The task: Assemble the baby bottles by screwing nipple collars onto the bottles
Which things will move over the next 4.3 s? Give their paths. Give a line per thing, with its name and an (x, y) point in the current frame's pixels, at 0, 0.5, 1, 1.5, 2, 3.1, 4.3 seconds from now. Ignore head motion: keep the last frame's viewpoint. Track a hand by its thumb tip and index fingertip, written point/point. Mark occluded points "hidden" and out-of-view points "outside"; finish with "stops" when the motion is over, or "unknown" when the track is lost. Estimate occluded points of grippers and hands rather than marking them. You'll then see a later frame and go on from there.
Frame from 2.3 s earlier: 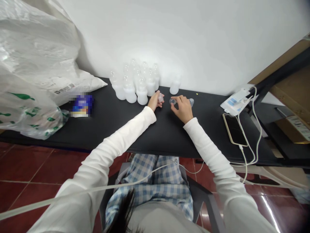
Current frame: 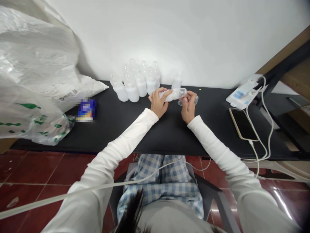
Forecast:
frosted baby bottle body: (168, 96) (173, 100) (167, 104) (163, 101) (165, 100) (162, 94) (188, 85)
translucent white collar ring: (176, 94) (183, 101) (179, 103) (175, 99) (177, 96) (186, 94) (203, 93)
clear dome bottle cap: (183, 93) (188, 101) (184, 103) (181, 99) (183, 94) (191, 94) hidden
left hand: (166, 100)/(170, 91) (172, 103)/(173, 95) (167, 95)/(168, 100) (162, 92)/(166, 98) (162, 94)/(165, 96) (156, 87)/(159, 89) (188, 94)/(186, 89)
right hand: (185, 97)/(182, 90) (192, 93)/(184, 96) (185, 95)/(181, 100) (179, 103)/(175, 98) (187, 94)/(185, 92) (190, 90)/(192, 90) (215, 85)/(207, 92)

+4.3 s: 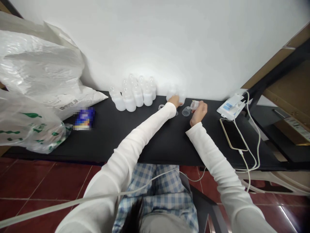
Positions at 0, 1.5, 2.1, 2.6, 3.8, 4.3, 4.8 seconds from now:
translucent white collar ring: (194, 105) (161, 110) (170, 111) (162, 111) (161, 110) (164, 107) (163, 112)
clear dome bottle cap: hidden hidden hidden (165, 113) (185, 110) stops
left hand: (182, 104)/(180, 100) (161, 106)/(159, 111) (169, 113)/(166, 116) (161, 108)/(157, 112) (161, 103)/(156, 111) (164, 105)/(161, 109) (163, 109)/(164, 111)
right hand: (205, 98)/(199, 104) (167, 115)/(162, 115) (173, 105)/(174, 114) (165, 116)/(162, 113) (187, 110)/(184, 107) (170, 112)/(169, 106) (165, 115)/(165, 115)

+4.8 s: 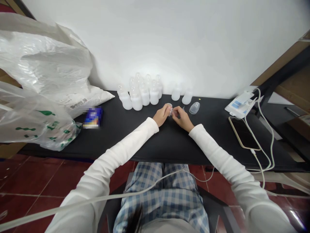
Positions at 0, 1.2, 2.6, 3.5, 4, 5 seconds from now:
clear silicone nipple: (172, 112) (181, 112) hidden hidden hidden (181, 116)
frosted baby bottle body: (137, 101) (137, 100) (168, 114) (161, 116) (165, 111) (180, 96)
translucent white collar ring: (135, 93) hidden (180, 115) (173, 115) (176, 110) (204, 98)
clear dome bottle cap: (134, 87) (135, 89) (185, 115) (180, 115) (182, 110) (207, 100)
left hand: (170, 107)/(170, 109) (147, 96)/(139, 89) (170, 121)/(169, 110) (164, 106)/(163, 114) (164, 104)/(163, 105) (181, 94)/(179, 93)
right hand: (172, 113)/(172, 113) (179, 109)/(178, 109) (188, 105)/(183, 114) (177, 116)/(175, 110) (178, 110)/(178, 103) (200, 100)/(205, 92)

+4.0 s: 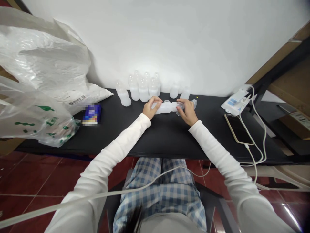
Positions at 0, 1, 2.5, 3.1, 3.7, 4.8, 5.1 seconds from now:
frosted baby bottle body: (163, 108) (178, 94) (180, 95) stops
translucent white collar ring: (174, 107) (200, 94) (170, 105) (169, 107) (172, 105) (164, 104) (170, 105)
clear dome bottle cap: (180, 106) (203, 96) (175, 105) (174, 107) (176, 105) (167, 105) (174, 107)
left hand: (162, 101)/(161, 102) (179, 91)/(176, 91) (169, 104)/(165, 106) (170, 99)/(168, 105) (170, 103)/(168, 109) (163, 98)/(159, 104) (169, 103)/(167, 106)
right hand: (176, 107)/(176, 100) (197, 97)/(202, 90) (174, 99)/(175, 106) (170, 104)/(173, 105) (177, 98)/(177, 106) (168, 108)/(164, 108) (166, 109)/(170, 100)

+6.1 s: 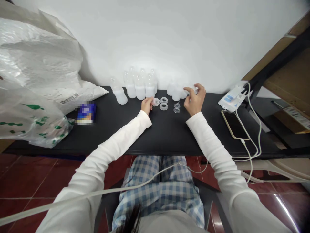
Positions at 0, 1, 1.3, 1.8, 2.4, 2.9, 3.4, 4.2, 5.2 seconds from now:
translucent white collar ring: (155, 102) (162, 102) (164, 102) (163, 102) (161, 105) (155, 103) stops
clear silicone nipple: (159, 102) (164, 103) (166, 103) (166, 103) (165, 106) (171, 104) (171, 105) stops
clear dome bottle cap: (194, 90) (194, 91) (193, 99) stops
frosted baby bottle body: (121, 96) (121, 96) (121, 96) (121, 96) (121, 96) (121, 96) (121, 96) (138, 94) (163, 108)
white collar with nipple and clear cap: (115, 85) (115, 85) (115, 85) (115, 85) (115, 85) (115, 85) (115, 85) (149, 85) (177, 108)
right hand: (187, 96)/(184, 88) (190, 90)/(192, 88) (165, 107)/(165, 98) (165, 107)/(166, 99) (165, 107)/(163, 106) (172, 106)/(171, 102) (171, 105)/(168, 104) (173, 102)/(171, 96) (179, 99)/(176, 105)

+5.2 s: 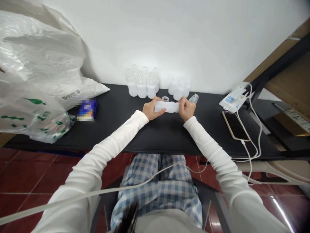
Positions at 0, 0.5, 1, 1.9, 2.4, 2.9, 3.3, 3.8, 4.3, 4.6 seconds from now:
frosted baby bottle body: (164, 107) (154, 100) (155, 99) (171, 87) (173, 88) stops
white collar with nipple and clear cap: (178, 107) (168, 99) (169, 100) (193, 95) (191, 94) (176, 105) (170, 107) (161, 108) (167, 104) (168, 106)
left hand: (167, 108)/(161, 102) (144, 89)/(148, 98) (147, 91)/(148, 97) (173, 94)/(168, 86) (173, 96)/(166, 85) (175, 107)/(171, 110) (168, 103)/(163, 109) (160, 102)/(160, 105) (165, 101)/(163, 106) (169, 107)/(165, 110)
right hand: (181, 98)/(178, 105) (171, 104)/(168, 102) (169, 103)/(169, 97) (188, 94)/(194, 87) (185, 97)/(191, 89) (175, 101)/(179, 104) (171, 104)/(175, 109) (160, 113)/(160, 108) (166, 109)/(165, 100) (171, 100)/(171, 105)

